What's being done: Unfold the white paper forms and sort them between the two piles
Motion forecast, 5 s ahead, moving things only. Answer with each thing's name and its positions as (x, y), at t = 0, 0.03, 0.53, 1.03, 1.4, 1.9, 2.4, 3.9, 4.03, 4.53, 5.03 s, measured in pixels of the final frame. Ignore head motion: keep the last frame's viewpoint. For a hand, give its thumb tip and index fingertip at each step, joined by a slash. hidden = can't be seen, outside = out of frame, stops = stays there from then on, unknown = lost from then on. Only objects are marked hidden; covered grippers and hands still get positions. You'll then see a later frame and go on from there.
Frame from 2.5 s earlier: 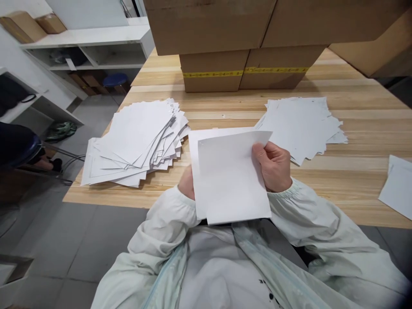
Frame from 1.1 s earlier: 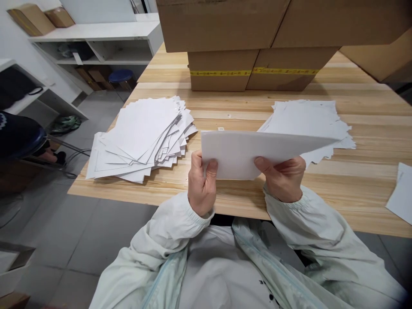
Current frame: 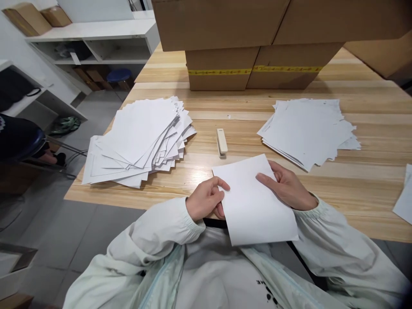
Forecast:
white paper form set: (253, 200) (253, 198) (247, 187) (240, 200) (237, 206) (304, 128) (309, 132) stops
white paper form set: (140, 130) (140, 130) (140, 130) (140, 130) (140, 130) (140, 130) (141, 130) (220, 191) stops
left hand: (228, 194)/(228, 190) (228, 192)/(228, 188) (221, 174)/(225, 170) (221, 173)/(221, 166) (217, 183)/(218, 180) (194, 163)/(195, 155) (146, 154)/(139, 142) (233, 182)/(217, 173) (230, 181)/(215, 173) (212, 170)/(213, 170) unknown
right hand: (256, 175)/(252, 164) (257, 174)/(253, 163) (266, 155)/(272, 136) (201, 127)/(200, 130) (230, 123)/(227, 115) (310, 134)/(312, 131) (335, 135)/(362, 115) (214, 199)/(217, 154) (214, 201)/(217, 154) (213, 203)/(214, 157) (213, 199)/(212, 158)

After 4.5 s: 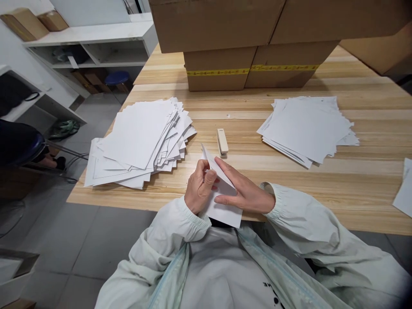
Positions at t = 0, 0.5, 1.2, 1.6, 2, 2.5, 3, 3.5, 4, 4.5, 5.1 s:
white paper form set: (221, 191) (222, 191) (217, 176) (227, 170) (221, 167) (218, 177) (215, 173) (224, 170) (243, 148) (238, 148) (246, 159)
white printed paper sheet: hidden hidden hidden (232, 163) (237, 186) (339, 140) hidden hidden hidden hidden hidden
right hand: (216, 201)/(215, 156) (215, 198)/(213, 157) (225, 180)/(239, 149) (246, 165)/(243, 163) (249, 179)/(240, 173) (298, 136)/(278, 144) unknown

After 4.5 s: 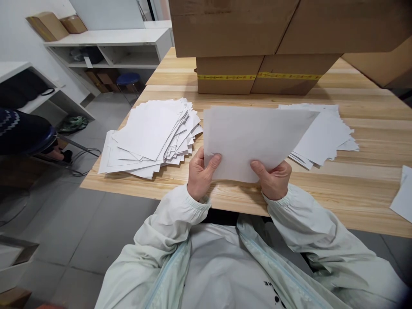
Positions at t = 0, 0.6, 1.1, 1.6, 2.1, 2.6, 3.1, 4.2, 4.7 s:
white paper form set: (245, 143) (252, 153) (250, 150) (249, 157) (253, 150) (245, 157) (245, 159) (241, 161) (242, 155)
left hand: (221, 153)/(219, 150) (229, 160)/(221, 158) (226, 157)/(213, 150) (219, 154)/(211, 149) (227, 160)/(216, 149) (207, 158)/(201, 148) (218, 170)/(214, 156) (209, 157)/(204, 161) (200, 158)/(198, 145)
right hand: (248, 163)/(252, 158) (258, 157)/(269, 151) (258, 154)/(272, 150) unknown

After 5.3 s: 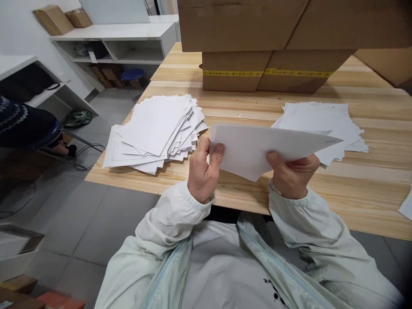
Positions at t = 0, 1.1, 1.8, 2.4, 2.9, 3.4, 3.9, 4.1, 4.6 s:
white paper form set: (251, 150) (253, 163) (259, 180) (255, 178) (251, 187) (250, 171) (311, 125) stops
left hand: (222, 146)/(223, 144) (228, 154)/(218, 140) (230, 163)/(226, 156) (231, 161)/(227, 149) (231, 160)/(226, 149) (229, 155)/(216, 154) (169, 135)/(159, 125) (170, 136)/(160, 125) (166, 134)/(157, 126)
right hand: (264, 152)/(270, 152) (275, 149)/(275, 140) (265, 156)/(267, 143) (270, 131)/(267, 122) (209, 126)/(206, 117) (265, 174)/(258, 178) (316, 139)/(345, 123) (312, 137)/(327, 122) (295, 139)/(296, 132)

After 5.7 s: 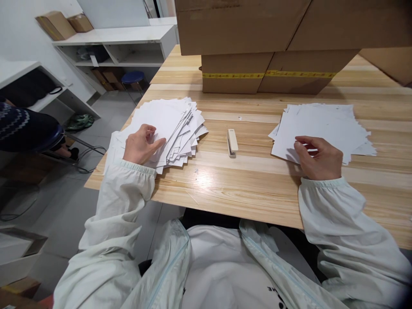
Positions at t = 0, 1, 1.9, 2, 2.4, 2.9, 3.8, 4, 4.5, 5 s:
white paper form set: (156, 120) (151, 122) (227, 175) (226, 174) (221, 174) (227, 176) (226, 179) (230, 178) (225, 168) (226, 169)
white printed paper sheet: hidden hidden hidden hidden hidden hidden (227, 162) (231, 167) (351, 166) (284, 138)
left hand: (165, 140)/(156, 133) (155, 140)/(156, 135) (231, 185)/(218, 175) (235, 187)/(218, 172) (236, 183)/(219, 172) (221, 179)/(214, 171) (214, 171)/(209, 168) (190, 153)/(182, 145) (204, 153)/(209, 156) (204, 153)/(209, 155)
right hand: (296, 145)/(294, 138) (295, 146)/(293, 139) (245, 165)/(218, 164) (238, 172)/(217, 163) (231, 185)/(219, 163) (232, 176)/(243, 140) (234, 175)/(233, 177) (240, 174)/(238, 172) (324, 137)/(297, 152) (278, 148)/(268, 159)

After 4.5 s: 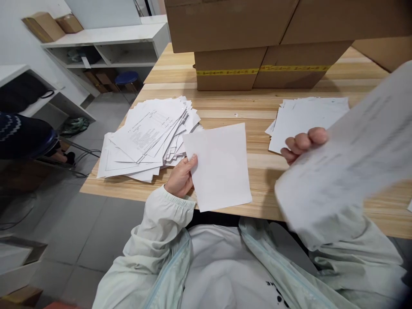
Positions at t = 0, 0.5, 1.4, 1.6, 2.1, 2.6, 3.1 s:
white paper form set: (220, 167) (221, 167) (242, 168) (242, 168) (258, 186) (257, 188) (255, 185)
white printed paper sheet: (348, 159) (281, 134) hidden hidden hidden hidden hidden
left hand: (200, 152)/(206, 155) (200, 152)/(205, 154) (231, 165)/(242, 165) (228, 164)/(235, 164) (238, 175)/(217, 148) (231, 179)/(236, 173) (230, 172)/(234, 166)
right hand: (320, 131)/(293, 147) (274, 144)/(265, 155) (256, 166)/(259, 166) (256, 166)/(258, 164) (274, 169)/(285, 143) (266, 169)/(269, 150) (274, 142)/(273, 129)

